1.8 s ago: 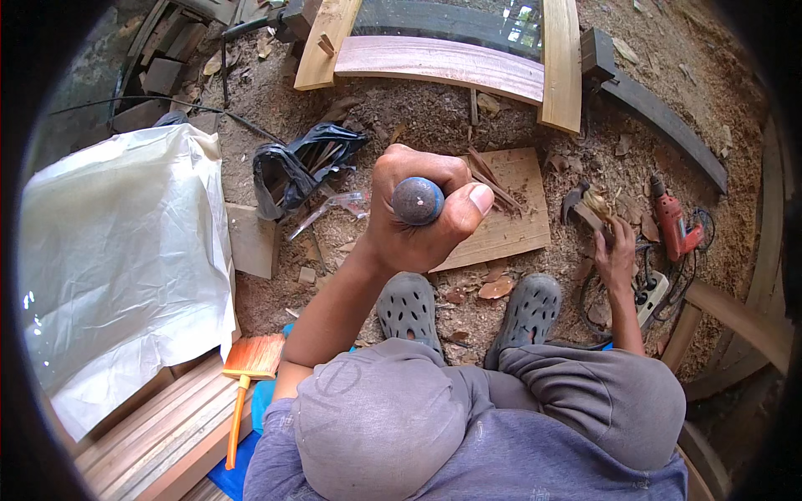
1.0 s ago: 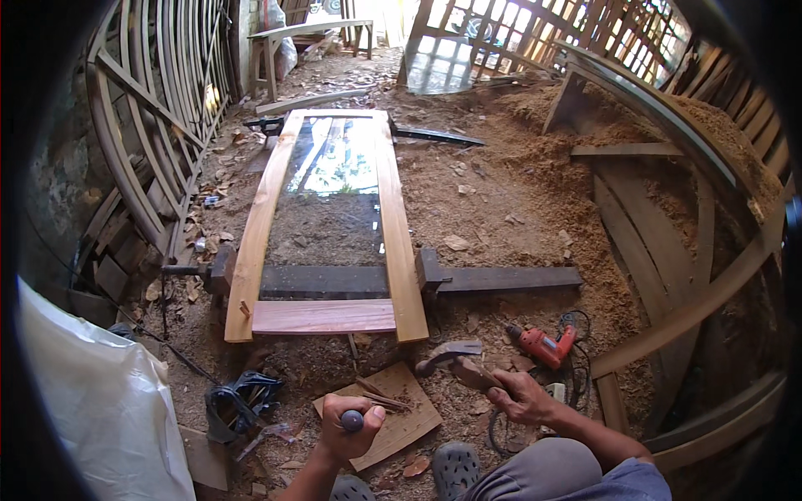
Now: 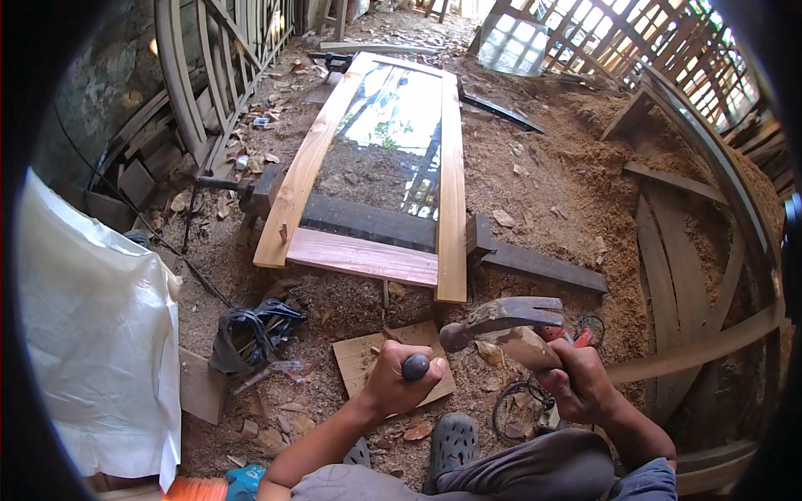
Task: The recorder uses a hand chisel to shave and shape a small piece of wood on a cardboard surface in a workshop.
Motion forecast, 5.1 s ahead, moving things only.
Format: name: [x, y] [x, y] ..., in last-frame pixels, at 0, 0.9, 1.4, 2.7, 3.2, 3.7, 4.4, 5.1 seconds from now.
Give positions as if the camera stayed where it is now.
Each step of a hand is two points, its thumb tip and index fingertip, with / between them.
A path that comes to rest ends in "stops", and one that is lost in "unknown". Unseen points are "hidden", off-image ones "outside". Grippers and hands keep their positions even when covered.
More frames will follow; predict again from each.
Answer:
blue-handled chisel: [415, 367] [421, 351] [429, 370] [415, 333] [425, 334] [346, 330] [365, 372] [374, 357]
claw hammer with wooden handle: [529, 348] [560, 329] [532, 366] [513, 340] [641, 328] [538, 332] [508, 364] [508, 364]
thin wooden peg: hidden hidden hidden hidden hidden [379, 423] [403, 392] [425, 363]
left hand: [445, 361]/[416, 380] [447, 350]/[415, 370] [451, 373]/[439, 381] [439, 345]/[430, 347] [448, 335]/[416, 354] [377, 326]/[349, 350] [388, 371]/[366, 386] [411, 362]/[401, 356]
right hand: [542, 371]/[540, 366] [574, 358]/[555, 343] [545, 384]/[544, 360] [527, 365]/[530, 336] [667, 321]/[642, 315] [552, 345]/[549, 338] [401, 442]/[384, 438] [421, 376]/[412, 374]

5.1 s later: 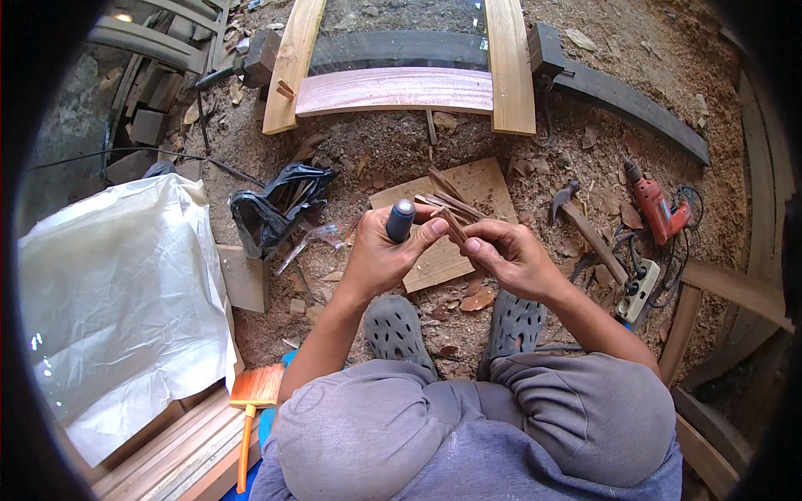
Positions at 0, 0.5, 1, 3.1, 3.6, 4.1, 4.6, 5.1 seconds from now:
blue-handled chisel: [400, 222] [420, 218] [429, 214] [259, 308] [328, 269] [338, 297] [444, 273] [575, 188]
thin wooden peg: [457, 232] [471, 209] [477, 205] [455, 238] [455, 238] [451, 239] stops
left hand: [447, 226]/[438, 217] [466, 218]/[459, 214] [466, 213]/[459, 213] [337, 273]/[306, 250] [366, 229]/[342, 212] [354, 263]/[341, 238] [496, 258]/[488, 230] [437, 256]/[437, 235]
right hand: [464, 244]/[456, 240] [474, 214]/[462, 219] [485, 204]/[473, 209] [470, 231]/[476, 221] [488, 212]/[492, 207] [465, 255]/[475, 243] [492, 280]/[465, 230] [557, 202]/[553, 173]

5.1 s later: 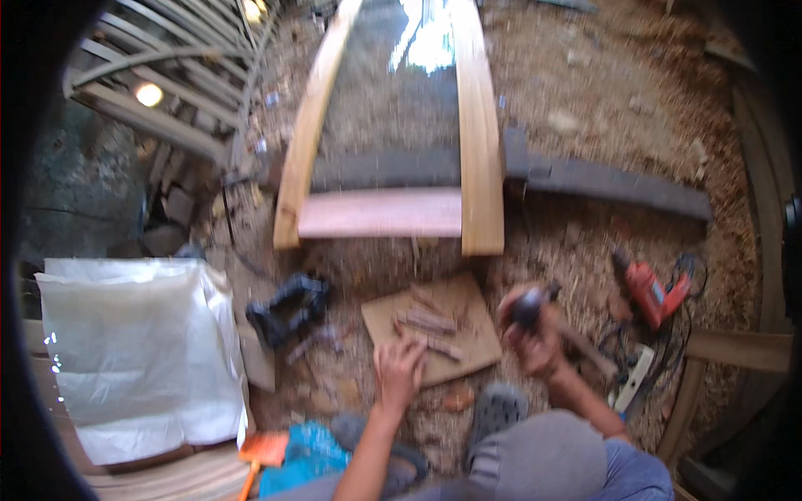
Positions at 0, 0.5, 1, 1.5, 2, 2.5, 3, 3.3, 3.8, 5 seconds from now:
blue-handled chisel: [528, 311] [557, 301] [555, 306] [558, 306] [557, 299] [547, 308] [517, 329] [518, 339] [494, 346] [497, 351]
thin wooden peg: [435, 347] [442, 347] [464, 357] [465, 352] [466, 352] stops
left hand: [425, 359]/[425, 341] [427, 348]/[424, 338] [456, 372]/[452, 366] [459, 378]/[456, 368] [470, 373]/[461, 368] [483, 372]/[475, 368] [487, 364]/[481, 364] [496, 357]/[492, 363] [492, 358]/[486, 364] [485, 357]/[482, 363]
right hand: [505, 328]/[508, 297] [575, 301]/[545, 284] [584, 304]/[551, 279] [593, 305]/[555, 277] [623, 268]/[584, 261] [634, 304]/[577, 273] [603, 330]/[547, 323] [604, 341]/[543, 346] [572, 353]/[510, 349] [588, 390]/[518, 366]

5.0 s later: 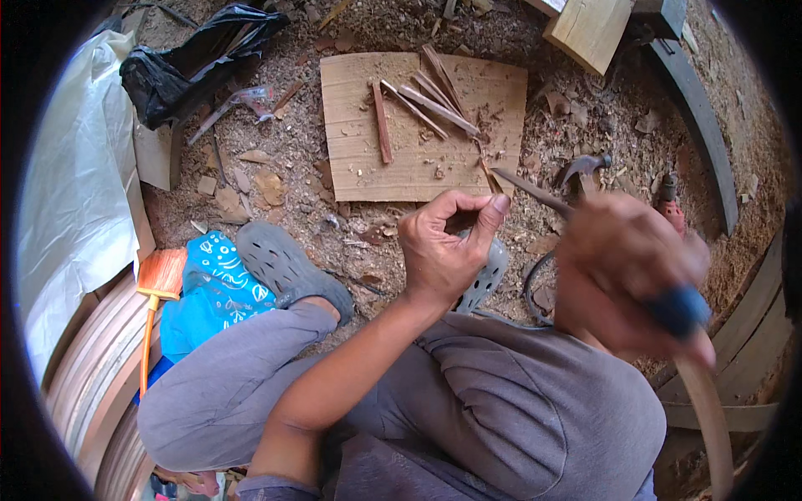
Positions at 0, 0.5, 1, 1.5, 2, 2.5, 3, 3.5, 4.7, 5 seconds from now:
blue-handled chisel: [591, 230] [565, 209] [561, 208] [607, 222] [567, 228] [572, 231] [600, 221] [560, 210] [601, 245] [588, 235]
left hand: [500, 202]/[488, 207] [507, 202]/[494, 206] [499, 206]/[487, 210] [495, 209]/[483, 211] [505, 205]/[487, 210] [501, 207]/[486, 209] [501, 218]/[486, 212] [506, 214]/[491, 206] [500, 218]/[496, 207] [501, 210]/[496, 202]
right hand: [700, 393]/[640, 294] [678, 339]/[605, 236] [648, 316]/[561, 205] [722, 367]/[675, 273] [670, 330]/[577, 245] [650, 337]/[554, 237] [713, 365]/[641, 275] [679, 360]/[619, 253] [697, 442]/[653, 355] [686, 352]/[602, 263]

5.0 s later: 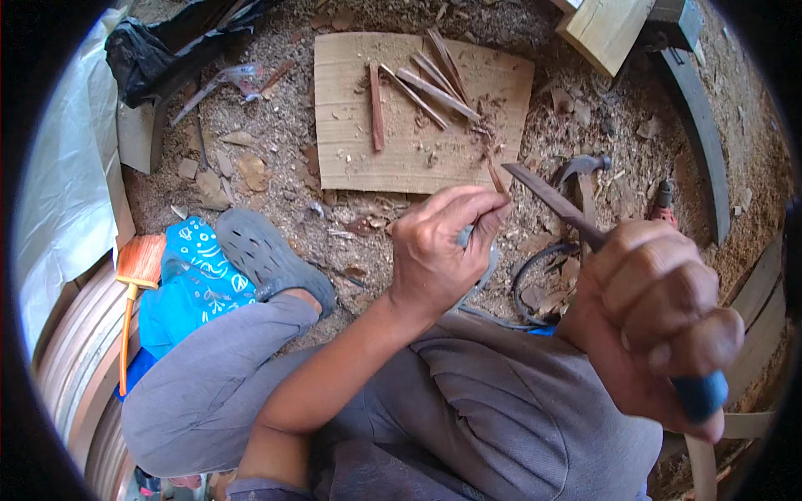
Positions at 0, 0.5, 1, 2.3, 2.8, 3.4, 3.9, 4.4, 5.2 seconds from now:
blue-handled chisel: [605, 245] [596, 229] [603, 230] [565, 223] [613, 233] [654, 276] [646, 266] [614, 250] [612, 243]
left hand: [501, 207]/[496, 198] [505, 207]/[498, 196] [505, 206]/[496, 197] [504, 210]/[496, 200] [501, 221]/[503, 205] [507, 220]/[503, 212] [510, 215]/[503, 209] [519, 210]/[503, 203] [512, 211]/[503, 205]
right hand: [695, 373]/[617, 276] [655, 306]/[565, 216] [697, 409]/[647, 301] [657, 379]/[594, 264] [705, 387]/[651, 291] [727, 454]/[714, 372] [717, 451]/[695, 359] [702, 403]/[659, 320] [710, 394]/[662, 303]

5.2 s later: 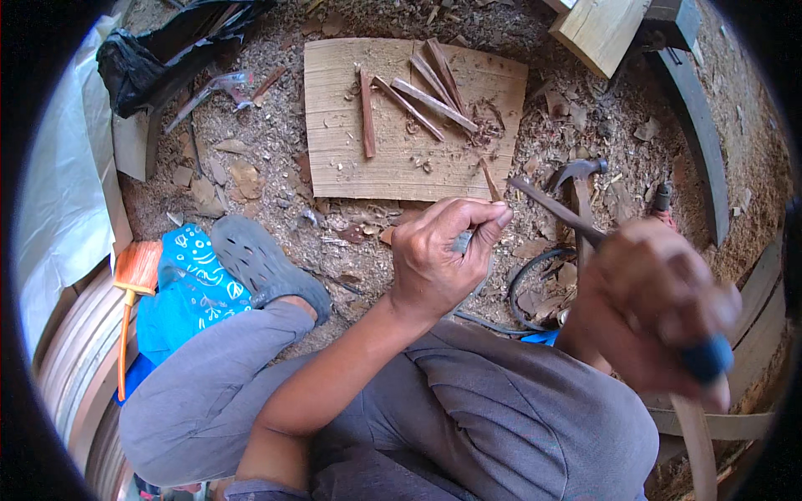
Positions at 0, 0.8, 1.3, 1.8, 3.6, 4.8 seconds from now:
blue-handled chisel: [609, 248] [577, 224] [562, 208] [568, 233] [552, 239] [595, 248]
right hand: [708, 406]/[661, 312] [684, 393]/[612, 283] [685, 382]/[606, 264] [655, 396]/[586, 275] [655, 400]/[573, 286] [692, 431]/[640, 345]

